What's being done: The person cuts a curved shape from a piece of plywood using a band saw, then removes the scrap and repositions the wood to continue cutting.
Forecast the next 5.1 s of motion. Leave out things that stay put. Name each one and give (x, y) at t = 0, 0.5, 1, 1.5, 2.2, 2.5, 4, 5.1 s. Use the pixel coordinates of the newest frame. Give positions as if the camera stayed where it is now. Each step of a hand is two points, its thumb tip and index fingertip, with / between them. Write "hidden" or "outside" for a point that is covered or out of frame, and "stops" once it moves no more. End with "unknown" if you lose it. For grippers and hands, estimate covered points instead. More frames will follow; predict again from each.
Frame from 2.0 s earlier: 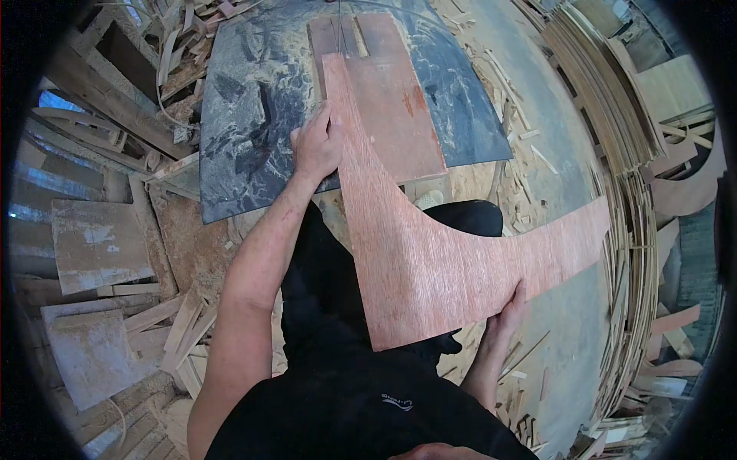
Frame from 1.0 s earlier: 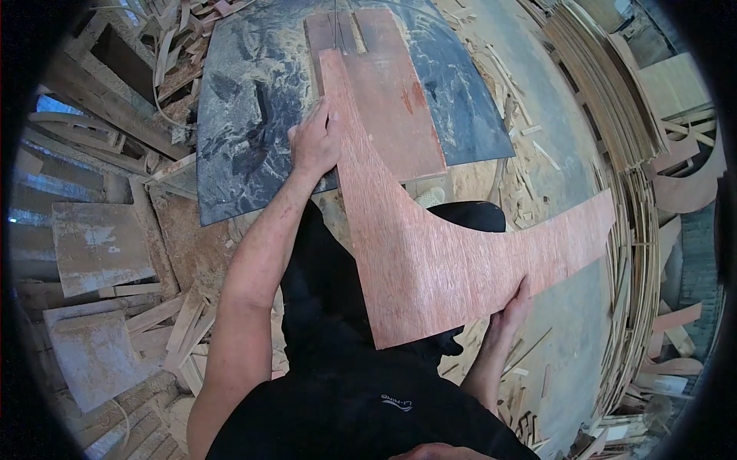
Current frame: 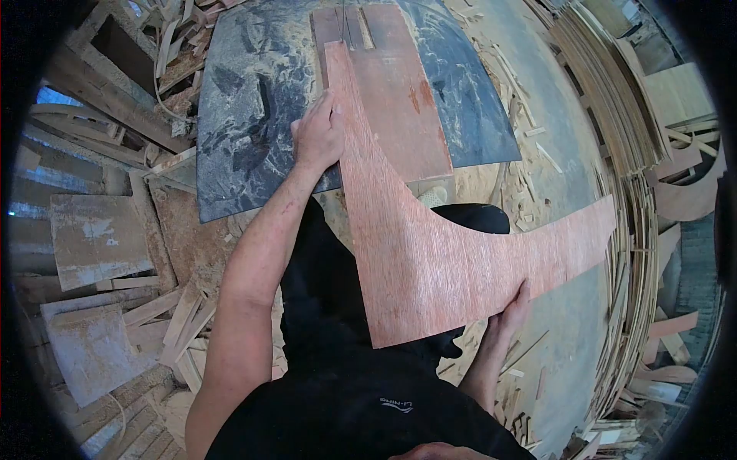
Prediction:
L-shaped curved plywood piece: (420, 261) (420, 256) (420, 254) (424, 253) (422, 250) (422, 248) (425, 249) (423, 239)
left hand: (336, 113)/(328, 92) (336, 111)/(328, 91) (335, 109)/(327, 89) (337, 113)/(330, 93) (336, 108)/(329, 88) (336, 106)/(329, 87) (338, 108)/(331, 89) (336, 97)/(329, 81)
right hand: (530, 282)/(521, 269) (530, 279)/(520, 269) (526, 278)/(522, 268) (532, 277)/(523, 267) (531, 275)/(521, 265) (531, 273)/(521, 264) (530, 274)/(528, 265) (532, 265)/(524, 256)

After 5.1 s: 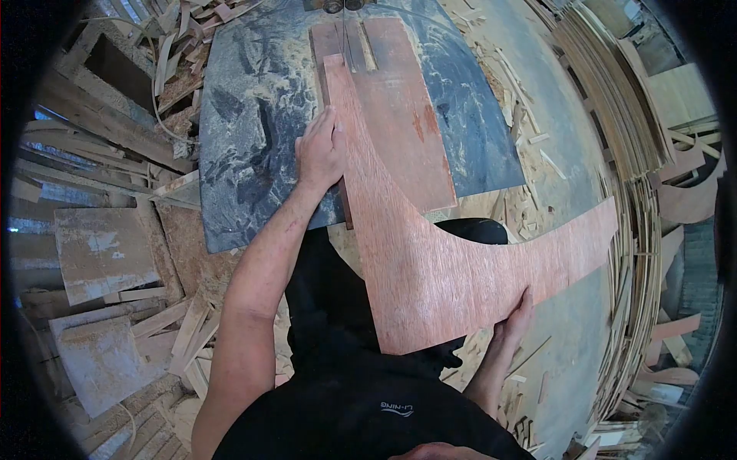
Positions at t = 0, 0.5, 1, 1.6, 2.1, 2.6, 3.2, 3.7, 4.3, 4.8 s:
L-shaped curved plywood piece: (426, 270) (424, 269) (423, 265) (422, 262) (422, 260) (424, 256) (425, 259) (433, 257) (432, 251) (431, 248)
left hand: (338, 128)/(331, 109) (337, 125)/(330, 107) (336, 121)/(330, 104) (335, 118)/(329, 101) (335, 115)/(329, 97) (335, 113)/(328, 95) (339, 123)/(329, 104) (340, 137)/(333, 117) (338, 131)/(332, 111) (337, 130)/(330, 110)
right hand: (532, 290)/(525, 279) (527, 288)/(527, 278) (527, 286)/(526, 276) (526, 283)/(523, 275) (527, 279)/(524, 271) (527, 275)/(524, 268) (531, 273)/(526, 264) (542, 272)/(534, 261) (541, 266)/(540, 258) (541, 264)/(540, 257)

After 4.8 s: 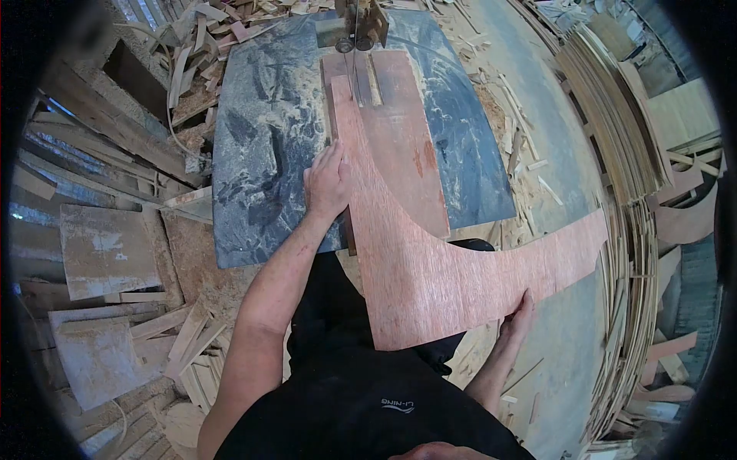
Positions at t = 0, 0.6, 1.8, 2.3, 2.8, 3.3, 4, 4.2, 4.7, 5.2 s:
L-shaped curved plywood piece: (424, 275) (428, 280) (426, 273) (423, 271) (424, 270) (421, 268) stops

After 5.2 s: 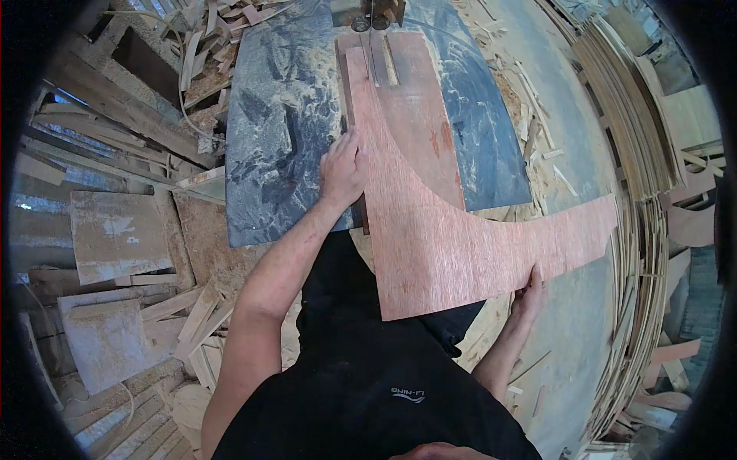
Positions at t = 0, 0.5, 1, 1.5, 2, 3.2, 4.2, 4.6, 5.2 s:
L-shaped curved plywood piece: (434, 244) (433, 241) (432, 237) (432, 235) (435, 241) (432, 230) (432, 228) (432, 226) (431, 222)
left hand: (361, 150)/(355, 130) (359, 146)/(355, 124) (358, 143)/(354, 120) (358, 135)/(353, 118) (362, 146)/(355, 127) (357, 136)/(353, 114) (358, 133)/(353, 112) (358, 129)/(353, 110) (355, 127)/(351, 107)
right hand: (536, 267)/(536, 262) (537, 262)/(535, 259) (536, 260)/(535, 257) (536, 258)/(534, 256) (538, 262)/(536, 259) (537, 253)/(537, 249) (537, 250)/(535, 248) (536, 249)/(536, 245) (535, 245)/(533, 242)

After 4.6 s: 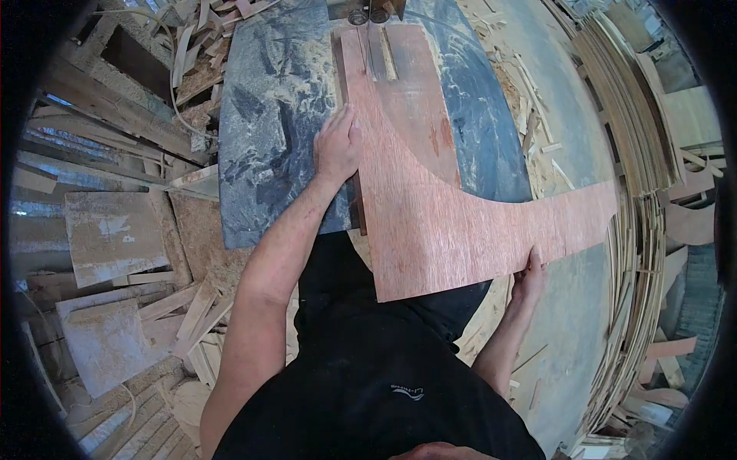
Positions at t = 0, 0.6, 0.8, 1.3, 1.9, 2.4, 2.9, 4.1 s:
L-shaped curved plywood piece: (431, 225) (430, 222) (430, 221) (429, 220) (432, 223) (428, 219) (428, 216) (424, 208)
right hand: (535, 249)/(535, 244) (535, 245)/(533, 241) (535, 244)/(533, 241) (548, 249)/(538, 241) (557, 244)/(547, 236) (556, 242)/(547, 235) (556, 240)/(545, 234) (553, 236)/(544, 230)

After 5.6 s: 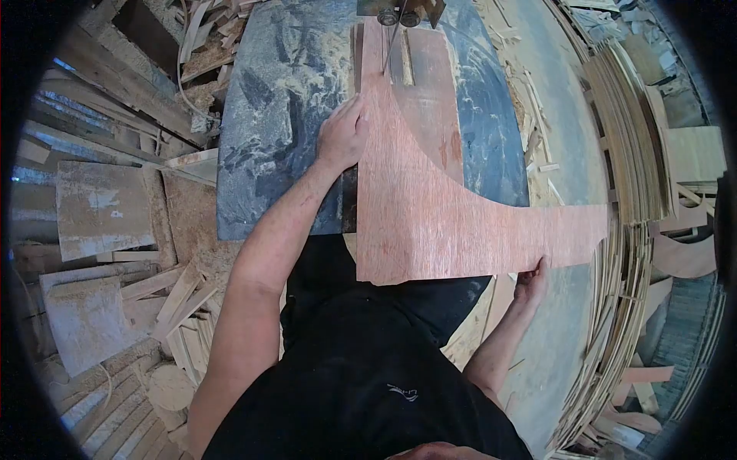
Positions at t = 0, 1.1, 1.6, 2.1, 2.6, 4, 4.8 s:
L-shaped curved plywood piece: (423, 214) (418, 212) (417, 209) (415, 208) (408, 208) (400, 204) (400, 201)
right hand: (545, 257)/(534, 250) (548, 264)/(539, 258) (548, 263)/(538, 256) (548, 263)/(538, 257) (541, 271)/(532, 264) (531, 277)/(525, 269) (548, 281)/(541, 275)

